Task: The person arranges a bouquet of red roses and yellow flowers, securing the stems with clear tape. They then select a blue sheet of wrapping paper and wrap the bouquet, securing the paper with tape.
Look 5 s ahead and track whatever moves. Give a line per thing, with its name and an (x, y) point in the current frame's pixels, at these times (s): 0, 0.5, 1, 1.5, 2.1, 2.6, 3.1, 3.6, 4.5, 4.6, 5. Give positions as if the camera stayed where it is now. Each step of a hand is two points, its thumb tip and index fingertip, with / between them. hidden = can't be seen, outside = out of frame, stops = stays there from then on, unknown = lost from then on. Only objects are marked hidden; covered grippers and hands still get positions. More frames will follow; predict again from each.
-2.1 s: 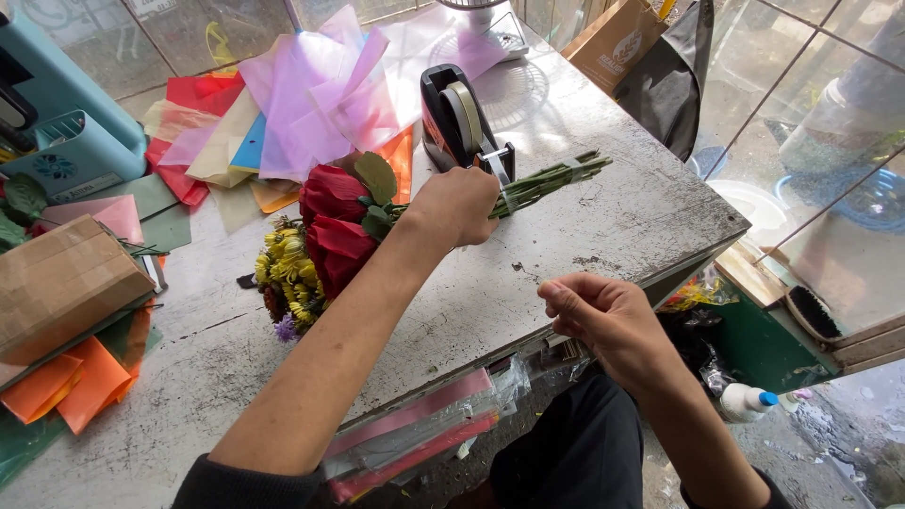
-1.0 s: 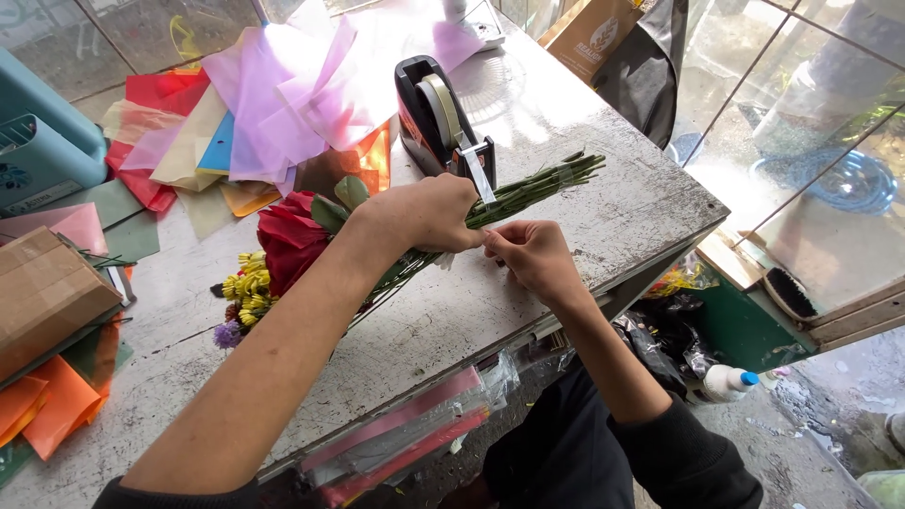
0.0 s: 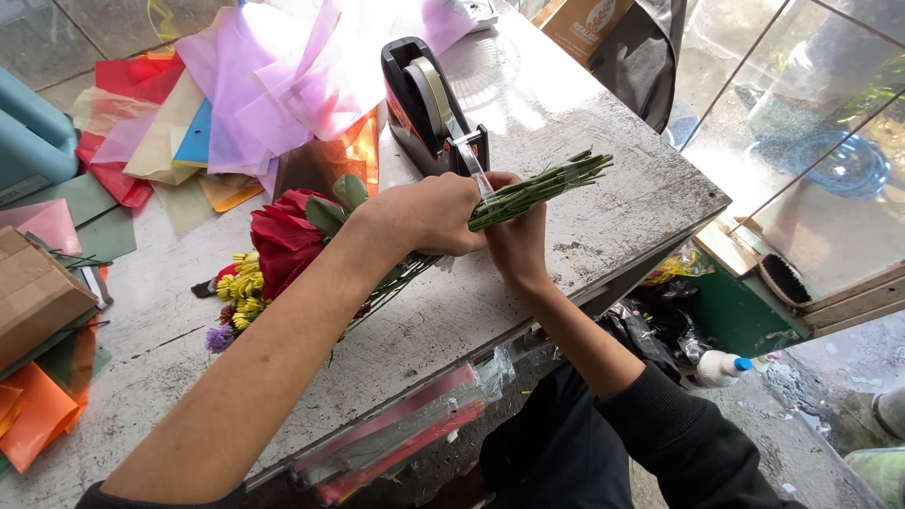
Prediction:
left hand: (489, 241)/(474, 235) (497, 240)/(463, 236) (480, 242)/(446, 234) (487, 246)/(457, 243) (484, 247)/(461, 242) (486, 245)/(466, 236) (487, 242)/(458, 241) stops
right hand: (478, 190)/(474, 177) (482, 180)/(483, 183) (625, 86)/(609, 97) (469, 193)/(500, 229) (480, 185)/(497, 201) (482, 181)/(490, 183) (488, 184)/(490, 164) (498, 171)/(489, 146) (475, 177)/(470, 141) (476, 175)/(471, 136) (507, 179)/(489, 126)

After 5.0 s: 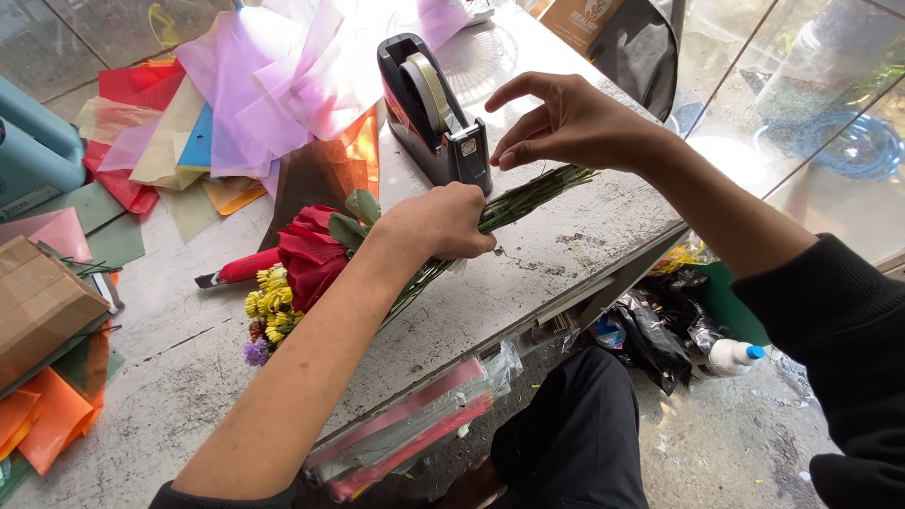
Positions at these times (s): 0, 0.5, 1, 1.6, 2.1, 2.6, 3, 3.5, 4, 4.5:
bouquet of red roses and yellow flowers: (351, 254) (351, 253) (352, 252) (351, 256) (349, 258) (347, 260) (347, 260) (353, 257) (352, 272) (357, 272)
left hand: (486, 242)/(458, 238) (500, 236)/(470, 236) (501, 238)/(471, 240) (510, 238)/(466, 243) (509, 241)/(471, 240) (511, 244)/(474, 240) (513, 244)/(471, 238) (511, 243)/(473, 243) (519, 259)/(481, 258) (520, 260)/(484, 254)
right hand: (506, 169)/(488, 118) (533, 212)/(525, 180) (526, 221)/(557, 231) (571, 237)/(554, 235) (523, 211)/(527, 221) (541, 217)/(547, 207) (490, 158)/(491, 117) (471, 145)/(466, 143) (476, 160)/(480, 157) (472, 143)/(469, 133)

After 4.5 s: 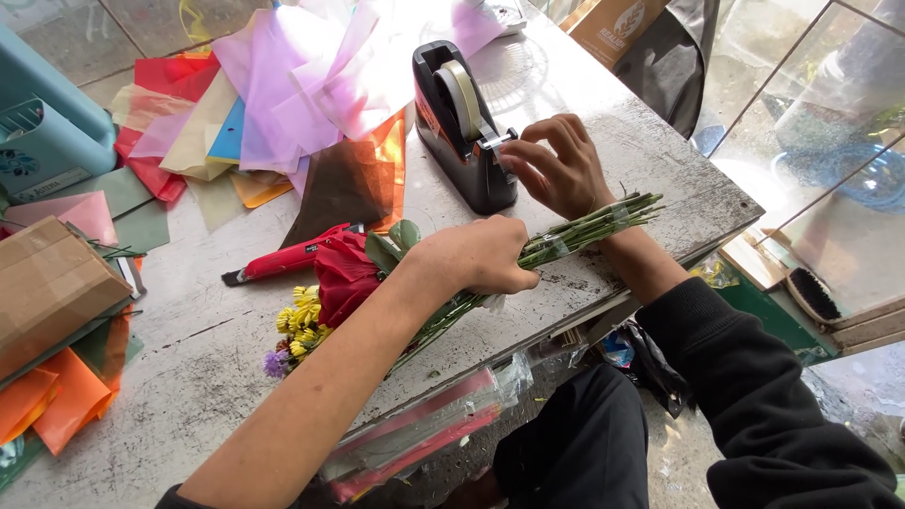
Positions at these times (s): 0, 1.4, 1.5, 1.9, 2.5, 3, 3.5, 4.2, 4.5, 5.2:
bouquet of red roses and yellow flowers: (379, 277) (348, 264) (340, 258) (355, 257) (391, 267) (379, 273) (384, 266) (369, 280) stops
left hand: (544, 276)/(506, 267) (520, 241)/(474, 245) (509, 227)/(462, 231) (514, 233)/(471, 238) (515, 260)/(504, 259) (505, 265)/(491, 265) (507, 267)/(505, 259) (502, 268)/(481, 268) (501, 268)/(482, 272) (510, 269)/(484, 265)
right hand: (503, 157)/(501, 147) (533, 221)/(532, 218) (527, 238)/(527, 237) (556, 267)/(548, 273) (623, 168)/(592, 171) (540, 265)/(540, 248) (536, 236)/(535, 238) (545, 263)/(550, 249) (539, 256)/(541, 251) (540, 251)/(562, 264)

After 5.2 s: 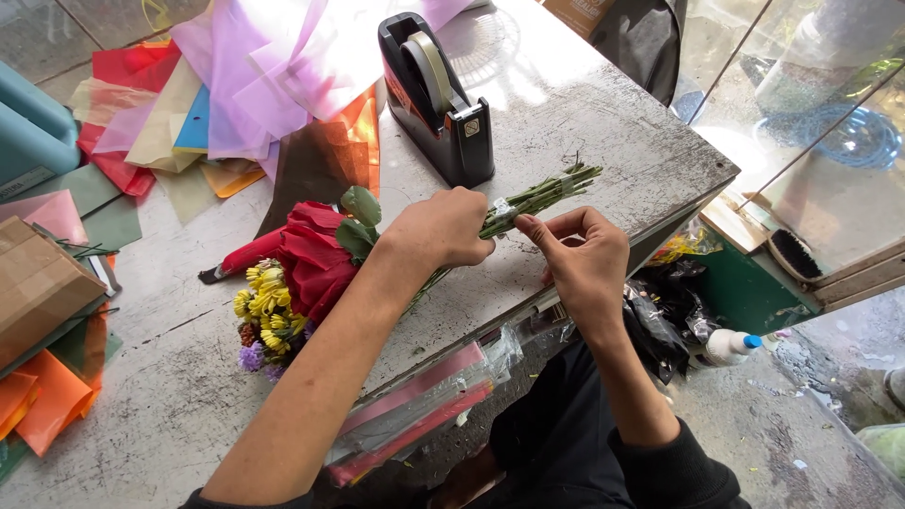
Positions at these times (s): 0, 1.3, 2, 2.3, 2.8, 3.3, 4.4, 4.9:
bouquet of red roses and yellow flowers: (348, 263) (336, 265) (349, 267) (349, 264) (347, 266) (334, 248) (268, 279) (475, 236)
left hand: (491, 239)/(465, 237) (492, 240)/(461, 245) (484, 250)/(478, 244) (484, 246)/(484, 237) (461, 285)/(461, 270) (484, 453)/(498, 415) (413, 442)/(411, 407) (265, 453)/(318, 423)
right hand: (518, 216)/(540, 229) (474, 75)/(475, 101) (493, 217)/(507, 224) (501, 207)/(508, 222) (498, 295)/(493, 275) (465, 351)/(473, 317) (380, 473)/(391, 373) (440, 425)/(469, 374)

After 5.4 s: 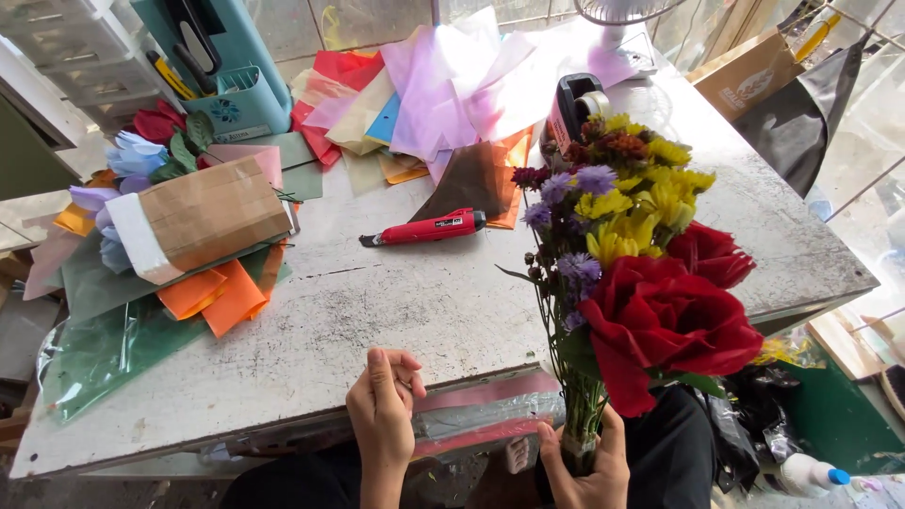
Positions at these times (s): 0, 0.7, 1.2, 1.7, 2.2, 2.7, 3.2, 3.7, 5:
bouquet of red roses and yellow flowers: (622, 276) (613, 252) (607, 258) (617, 257) (625, 260) (633, 269) (619, 269) stops
red utility knife: (427, 229) (427, 229) (427, 225) (317, 235) (300, 229) stops
dark brown folded wrapping sheet: (468, 180) (468, 180) (468, 180) (468, 180) (468, 180) (438, 177) (319, 124) (318, 133) (363, 163)
left hand: (375, 354)/(424, 371) (420, 278)/(410, 249) (426, 255)/(425, 230) (303, 258)/(312, 248) (420, 210)/(403, 190) (421, 205)/(410, 207) (332, 171)/(311, 160) (353, 192)/(311, 159) (401, 195)/(363, 190)
right hand: (542, 430)/(584, 400) (587, 409)/(599, 371) (571, 405)/(577, 369) (582, 401)/(579, 376) (587, 400)/(582, 378) (588, 406)/(586, 382) (577, 402)/(574, 382) (578, 407)/(574, 386) (579, 402)/(581, 377)

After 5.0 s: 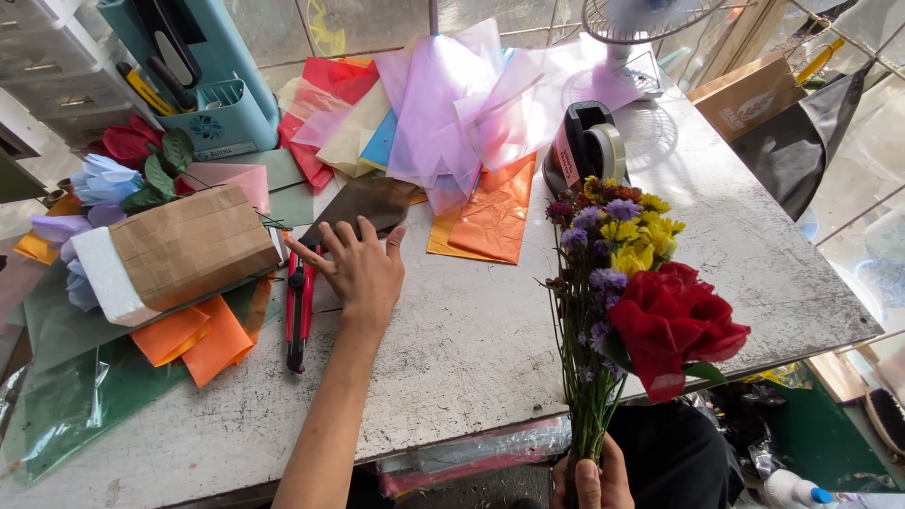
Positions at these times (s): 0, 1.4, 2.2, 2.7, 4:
bouquet of red roses and yellow flowers: (625, 311) (508, 273) (547, 249) (547, 230) (546, 224)
left hand: (401, 228)/(360, 220) (388, 242)/(366, 217) (402, 237)/(369, 203) (364, 166)/(358, 132) (385, 158)/(385, 155)
right hand: (588, 459)/(587, 426) (551, 376)/(573, 332) (559, 369)/(561, 351) (556, 369)/(561, 339) (552, 368)/(563, 336)

